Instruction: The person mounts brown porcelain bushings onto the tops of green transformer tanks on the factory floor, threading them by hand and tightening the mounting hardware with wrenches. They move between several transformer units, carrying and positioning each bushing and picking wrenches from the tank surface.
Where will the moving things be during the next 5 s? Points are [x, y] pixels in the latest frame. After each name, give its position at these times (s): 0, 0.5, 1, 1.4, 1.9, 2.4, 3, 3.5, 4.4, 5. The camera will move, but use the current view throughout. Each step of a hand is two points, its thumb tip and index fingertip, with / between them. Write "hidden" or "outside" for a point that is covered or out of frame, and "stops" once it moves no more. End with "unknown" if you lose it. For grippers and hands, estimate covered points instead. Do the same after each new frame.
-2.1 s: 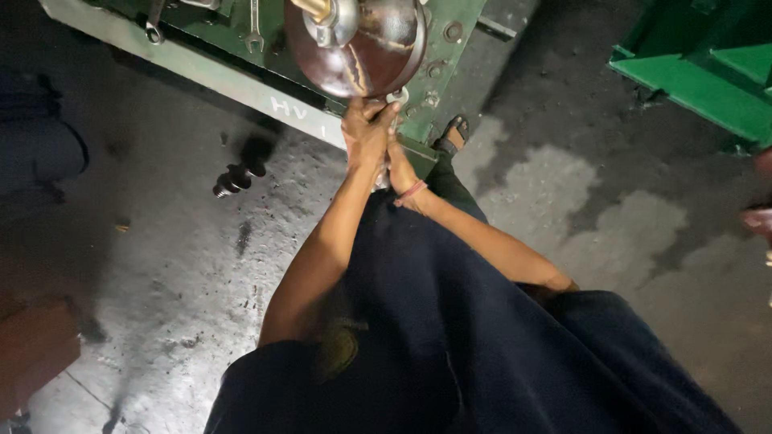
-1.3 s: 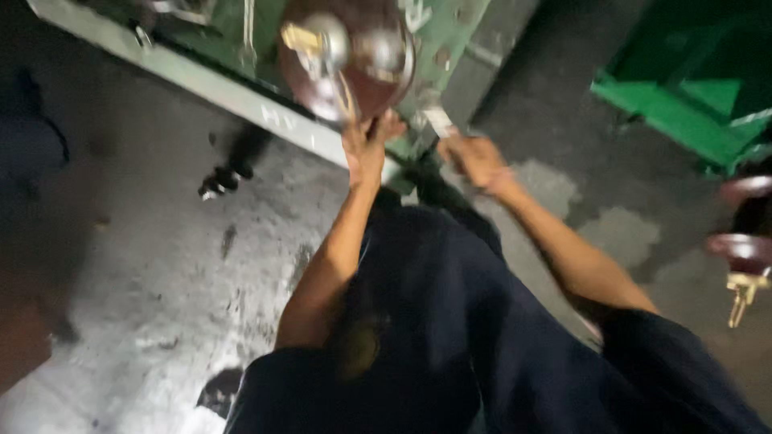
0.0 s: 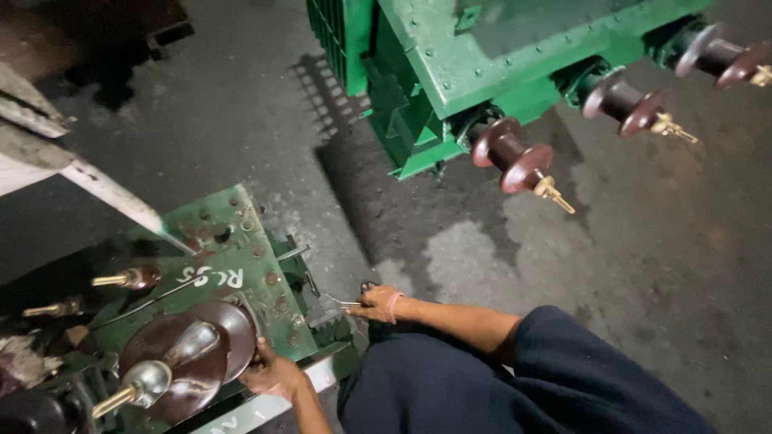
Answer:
silver open-ended wrench: [359, 305] [369, 302] [358, 306] [361, 300] [361, 296] [363, 294] [364, 292] [364, 296] [349, 310] [302, 363]
left hand: [260, 333]/[249, 346] [262, 331]/[252, 343] [263, 330]/[254, 338] [264, 322]/[250, 337] [265, 322]/[246, 334] [272, 319]/[258, 327] [269, 319]/[254, 330] [271, 319]/[256, 328] [285, 331]/[283, 334] [268, 340]/[269, 333]
right hand: [350, 315]/[364, 310] [362, 310]/[373, 303] [348, 312]/[361, 306] [352, 310]/[364, 301] [351, 307]/[359, 297] [353, 306]/[358, 295] [356, 303]/[357, 291] [353, 306]/[360, 294] [334, 313]/[342, 320] [284, 352]/[287, 360]

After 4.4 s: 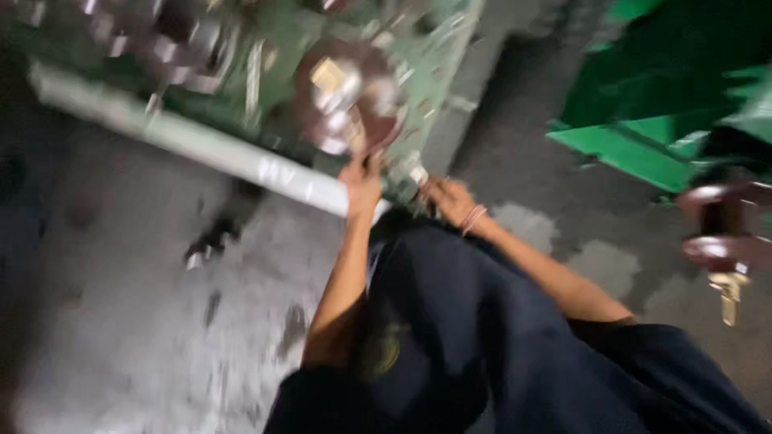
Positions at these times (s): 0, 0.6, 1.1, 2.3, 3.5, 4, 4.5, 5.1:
silver open-ended wrench: [437, 195] [373, 195] [383, 188] [390, 185] [416, 161] [407, 166] [374, 197] [371, 199]
left hand: [378, 158]/[372, 159] [372, 153]/[376, 148] [374, 144]/[375, 143] [375, 145]/[377, 143] [370, 160]/[372, 154] [364, 158]/[365, 155] [362, 160]/[358, 156] [359, 160]/[357, 153]
right hand: [425, 186]/[422, 196] [371, 174]/[362, 181] [376, 171]/[366, 184] [384, 161]/[379, 180] [389, 158]/[406, 169] [385, 165]/[402, 166] [370, 163]/[365, 160] [362, 171]/[360, 167]

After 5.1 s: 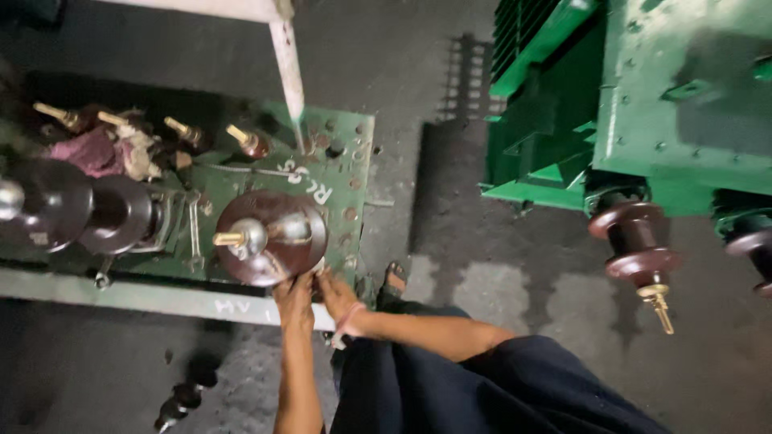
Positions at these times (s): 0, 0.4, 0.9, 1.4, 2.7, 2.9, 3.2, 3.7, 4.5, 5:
silver open-ended wrench: [329, 301] [353, 271] [352, 253] [348, 257] [347, 247] [383, 256] [412, 279] [384, 308] [265, 305] [288, 302]
left hand: [310, 269]/[308, 263] [314, 266]/[314, 260] [308, 266]/[309, 264] [304, 269]/[305, 269] [311, 269]/[308, 263] [331, 256]/[327, 251] [335, 249]/[328, 251] [289, 258]/[277, 245] [291, 263]/[296, 249] [293, 262]/[295, 247]
right hand: [313, 279]/[313, 275] [337, 265]/[339, 265] [330, 260]/[343, 258] [322, 265]/[339, 267] [332, 254]/[350, 249] [370, 263]/[366, 258] [398, 270]/[415, 290] [373, 303]/[379, 315] [257, 273]/[267, 268] [289, 276]/[281, 291]

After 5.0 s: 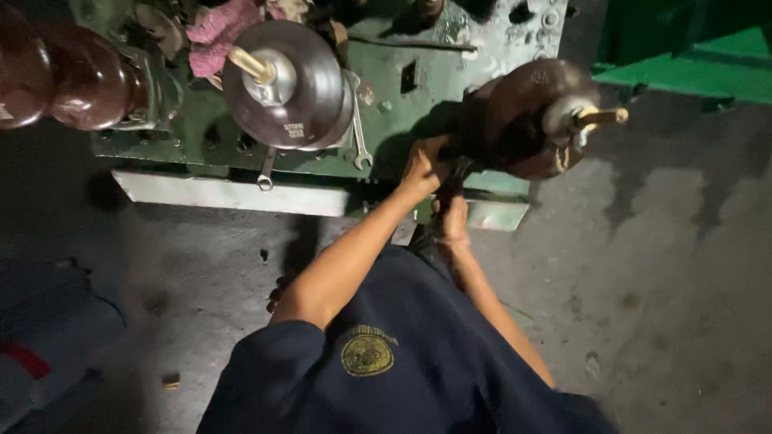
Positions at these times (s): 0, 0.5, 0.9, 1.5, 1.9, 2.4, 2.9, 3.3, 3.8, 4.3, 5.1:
silver open-ended wrench: [449, 199] [463, 200] [452, 199] [450, 221] [420, 204] [431, 201] [451, 173] [500, 133] [452, 147] [431, 102] [445, 90]
left hand: [462, 155]/[460, 138] [465, 159]/[464, 142] [470, 154]/[457, 135] [468, 178]/[451, 151] [474, 153]/[463, 129] [475, 154]/[472, 116] [456, 164]/[452, 161] [502, 133]/[504, 127] [449, 136]/[442, 135] [431, 113]/[431, 100] [454, 91]/[460, 78]
right hand: [452, 171]/[435, 188] [466, 178]/[448, 197] [461, 172]/[439, 191] [442, 215]/[446, 213] [420, 167]/[403, 175] [442, 166]/[418, 176] [454, 155]/[425, 163] [492, 123]/[481, 138] [472, 172]/[474, 175] [555, 197]/[560, 195] [556, 205]/[563, 204]

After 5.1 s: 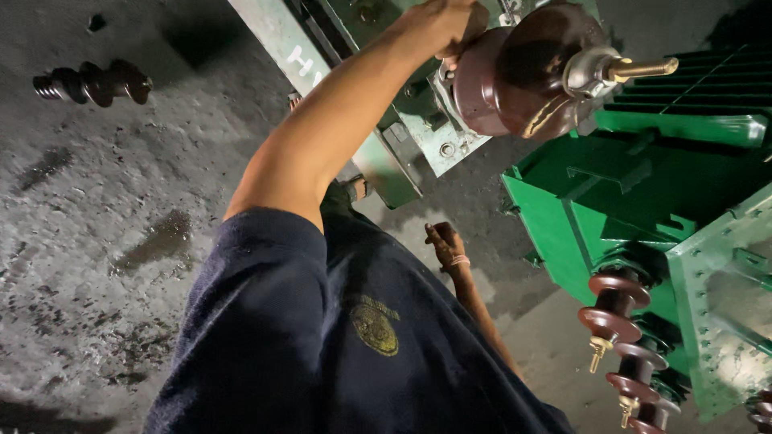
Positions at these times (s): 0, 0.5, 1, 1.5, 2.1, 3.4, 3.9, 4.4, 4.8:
silver open-ended wrench: [446, 51] [420, 134] [431, 34] [450, 55] [410, 104] [432, 145] [396, 25] hidden hidden
left hand: [453, 58]/[463, 57] [440, 113]/[445, 113] [433, 57]/[435, 44] [457, 79]/[456, 72] [426, 96]/[425, 95] [444, 109]/[442, 104] [413, 56]/[417, 56] [431, 43]/[436, 44] [369, 28]/[374, 25]
right hand: [428, 226]/[431, 231] [448, 198]/[442, 207] [434, 220]/[436, 226] [433, 235]/[435, 242] [432, 215]/[431, 221] [425, 215]/[427, 222] [425, 215]/[427, 221] [390, 211]/[393, 215] [403, 210]/[405, 213]

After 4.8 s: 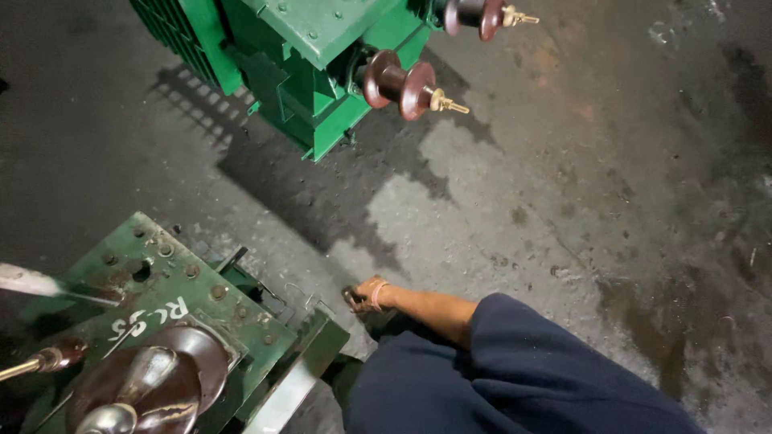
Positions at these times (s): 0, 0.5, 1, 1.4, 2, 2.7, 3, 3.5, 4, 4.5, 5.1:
silver open-ended wrench: hidden hidden [243, 431] outside [244, 414] [237, 404] [276, 379] [235, 422] [239, 425] [249, 424] [271, 370]
left hand: [188, 403]/[185, 397] [224, 390]/[216, 388] [221, 403]/[213, 400] [192, 413]/[186, 407] [202, 398]/[201, 398] [204, 388]/[199, 387] [209, 389]/[203, 386] [202, 391]/[200, 384] [185, 400]/[189, 388] [196, 400]/[198, 390] [200, 398]/[196, 389]
right hand: [347, 306]/[352, 297] [348, 311]/[353, 298] [249, 403]/[258, 405] outside [232, 426]/[248, 425] [226, 410]/[228, 391] [262, 380]/[279, 379] [222, 415]/[235, 420] [215, 403]/[227, 395] [220, 401]/[229, 408] [245, 391]/[264, 374]

